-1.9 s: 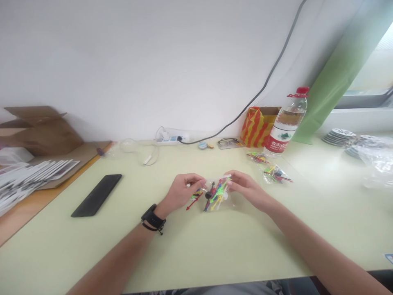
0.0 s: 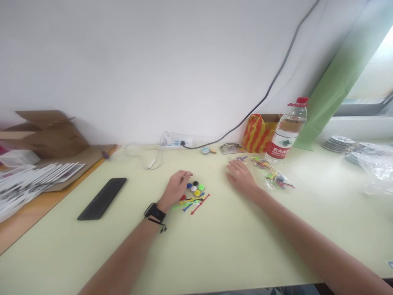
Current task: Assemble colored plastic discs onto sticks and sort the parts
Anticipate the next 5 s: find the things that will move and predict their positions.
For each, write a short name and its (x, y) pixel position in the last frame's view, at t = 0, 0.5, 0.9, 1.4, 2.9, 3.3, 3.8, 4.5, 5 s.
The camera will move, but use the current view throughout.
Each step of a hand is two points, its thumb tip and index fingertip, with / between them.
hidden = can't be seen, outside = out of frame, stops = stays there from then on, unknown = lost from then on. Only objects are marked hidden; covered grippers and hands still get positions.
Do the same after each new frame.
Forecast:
red plastic disc: (183, 197) (202, 195) (216, 192) (214, 194) hidden hidden hidden (206, 198) (206, 196)
green plastic disc: (201, 188) (209, 188) (215, 188) (224, 188) hidden hidden hidden (211, 188) (211, 188)
yellow plastic disc: (198, 193) (212, 193) (224, 193) (222, 194) (215, 195) stops
blue plastic disc: (189, 186) (204, 185) (216, 184) (216, 183) hidden hidden hidden (213, 184) (213, 184)
black plastic disc: (195, 183) (204, 182) (211, 182) (220, 182) hidden hidden (218, 188) stops
white plastic disc: (193, 188) (208, 188) (221, 188) (217, 189) hidden hidden hidden (203, 186) (204, 187)
red plastic arrow stick: (200, 205) (214, 204) (223, 204) (234, 203) (238, 199) (240, 199) hidden hidden hidden
blue plastic arrow stick: (190, 205) (190, 205) (190, 205) (190, 205) (242, 193) (239, 185) hidden hidden hidden
yellow plastic arrow stick: (187, 202) (187, 202) (187, 202) (187, 202) hidden (230, 184) hidden hidden hidden
black plastic arrow stick: hidden hidden hidden (217, 204) (230, 190) (234, 186) hidden hidden hidden
white plastic arrow stick: hidden hidden hidden (214, 210) (227, 187) (227, 187) hidden hidden hidden
left hand: (191, 173)/(195, 177) (180, 165)/(186, 171) (210, 195)/(214, 183) (214, 197)/(219, 189) (219, 203)/(225, 187) (218, 199)/(227, 189) (218, 200)/(219, 182) (209, 204)/(208, 178) (210, 200)/(210, 178)
right hand: (229, 174)/(225, 170) (197, 196)/(189, 193) (219, 200)/(214, 179) (225, 193)/(223, 189) (237, 193)/(236, 195) (232, 187)/(227, 183) (224, 194)/(217, 186) (222, 200)/(216, 187) (221, 198)/(219, 192)

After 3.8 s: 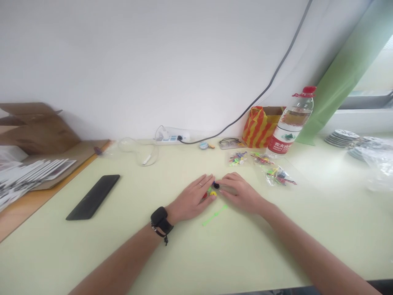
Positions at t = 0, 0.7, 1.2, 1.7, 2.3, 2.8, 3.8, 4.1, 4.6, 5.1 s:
red plastic arrow stick: hidden hidden hidden hidden hidden hidden (243, 196) (248, 193) (249, 180) (238, 195)
green plastic arrow stick: (214, 216) (214, 216) (214, 216) (214, 216) (214, 216) (214, 216) (221, 215) (218, 212) (226, 211) (239, 205)
left hand: (215, 198)/(217, 179) (206, 202)/(206, 175) (207, 198)/(207, 175) (206, 197)/(209, 181) (206, 193)/(210, 180) (208, 197)/(209, 178) (220, 222)/(216, 222) (219, 213)/(220, 215) (223, 209)/(224, 212) (222, 215)/(230, 210)
right hand: (222, 192)/(215, 184) (220, 198)/(214, 184) (219, 195)/(217, 190) (217, 194)/(213, 185) (218, 194)/(215, 187) (215, 195)/(215, 186) (247, 201)/(249, 199) (252, 199)/(255, 198) (251, 183)/(251, 186) (234, 206)/(237, 207)

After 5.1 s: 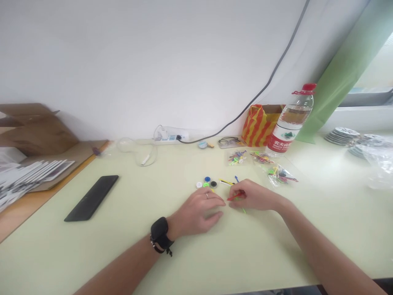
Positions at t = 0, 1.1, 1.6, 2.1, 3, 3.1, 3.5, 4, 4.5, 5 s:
red plastic disc: hidden (201, 193) (207, 190) (211, 187) (212, 187) (212, 188) (209, 190) (211, 191) (213, 187) (212, 186)
red plastic arrow stick: (237, 195) (242, 176) (235, 170) (222, 184) (218, 185) (217, 186) (207, 192) (213, 190) stops
green plastic arrow stick: (238, 205) (233, 181) stops
left hand: (221, 215)/(229, 209) (204, 196)/(206, 196) (214, 196)/(212, 191) (216, 192)/(215, 187) (218, 197)/(217, 185) (218, 197)/(217, 184) (215, 194)/(215, 188) (216, 196)/(216, 192) (214, 193)/(213, 185) (213, 190)/(211, 184)
right hand: (233, 205)/(236, 206) (242, 178)/(241, 180) (238, 172)/(233, 173) (226, 183)/(221, 189) (226, 183)/(214, 174) (223, 186)/(212, 176) (220, 189)/(214, 180) (222, 185)/(216, 181) (224, 185)/(218, 182) (226, 181)/(235, 197)

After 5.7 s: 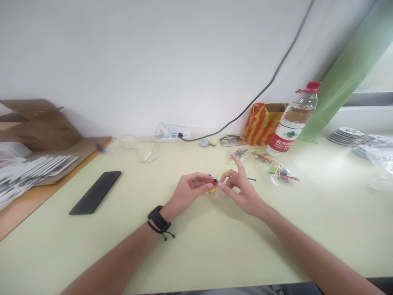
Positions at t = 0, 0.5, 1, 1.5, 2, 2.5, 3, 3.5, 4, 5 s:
red plastic disc: (213, 184) (209, 178) (201, 168) (202, 171) (202, 171) (204, 174) (208, 177) (211, 179) (212, 184) (211, 183)
red plastic arrow stick: (216, 184) (209, 177) (200, 166) (203, 170) (205, 170) (206, 171) (210, 175) (212, 178) (214, 185) (213, 183)
green plastic arrow stick: (240, 180) (240, 180) (240, 180) (238, 180) (236, 180) (247, 180) (236, 185) (230, 195) (234, 195) (237, 191)
left hand: (213, 187)/(213, 181) (209, 179)/(209, 174) (197, 169)/(201, 165) (199, 171)/(201, 168) (199, 173)/(199, 166) (202, 175)/(204, 171) (207, 180)/(207, 177) (210, 183)/(211, 179) (213, 184)/(214, 182) (212, 183)/(214, 181)
right hand: (223, 184)/(219, 175) (236, 168)/(234, 178) (238, 169)/(239, 174) (237, 179)/(235, 180) (246, 183)/(244, 184) (243, 176)/(243, 178) (228, 181)/(226, 177) (221, 191)/(212, 177) (224, 188)/(220, 171) (223, 184)/(219, 176)

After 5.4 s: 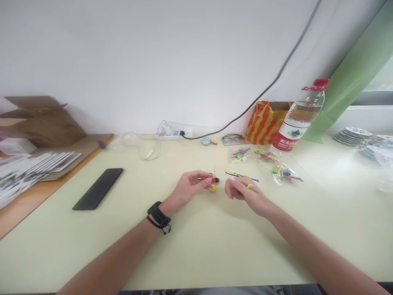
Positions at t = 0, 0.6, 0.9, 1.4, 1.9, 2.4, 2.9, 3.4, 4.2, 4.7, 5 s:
green plastic arrow stick: (249, 186) (246, 185) (241, 196) (248, 184) (248, 183) (244, 184) (246, 182) (239, 193) (247, 182) (243, 190) (249, 193)
right hand: (229, 178)/(233, 202) (227, 177)/(222, 186) (226, 187)/(222, 168) (232, 174)/(225, 186) (231, 172)/(223, 184) (229, 177)/(226, 190) (230, 174)/(223, 169) (223, 186)/(220, 165) (230, 173)/(224, 187) (225, 182)/(225, 162) (227, 183)/(240, 214)

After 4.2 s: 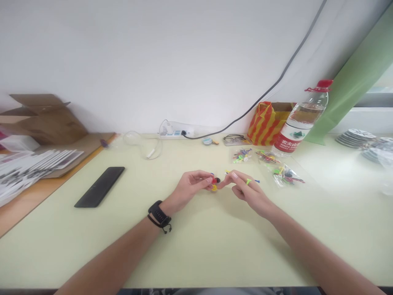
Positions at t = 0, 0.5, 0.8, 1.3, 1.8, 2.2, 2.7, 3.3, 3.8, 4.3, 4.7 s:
red plastic disc: (214, 181) (214, 181) (214, 181) (213, 181) (214, 181) (214, 182) (214, 182) (202, 168) (194, 169) stops
yellow plastic disc: (214, 188) (214, 188) (214, 188) (214, 188) (214, 188) (214, 188) (214, 188) (214, 188) (214, 188) (216, 187) (221, 179)
red plastic arrow stick: (216, 181) (215, 181) (215, 181) (215, 181) (215, 182) (215, 182) (216, 183) (203, 168) (194, 171) (193, 174) (192, 168)
green plastic arrow stick: (248, 182) (244, 191) (251, 194) (251, 182) (246, 193) (248, 184) (249, 181) (230, 177) (227, 182) (227, 186) (233, 179)
left hand: (214, 181)/(216, 178) (213, 181)/(216, 177) (213, 180)/(215, 178) (213, 180)/(216, 178) (214, 181)/(216, 179) (214, 182)/(216, 180) (214, 181)/(216, 180) (200, 166)/(202, 165) (200, 170)/(196, 165) (197, 173)/(197, 164) (207, 180)/(207, 178)
right hand: (232, 173)/(225, 187) (227, 182)/(226, 162) (229, 183)/(241, 214) (234, 173)/(225, 187) (230, 183)/(226, 165) (231, 176)/(230, 196) (232, 174)/(224, 188) (229, 179)/(226, 183) (229, 184)/(225, 182) (230, 189)/(223, 191) (234, 183)/(226, 182)

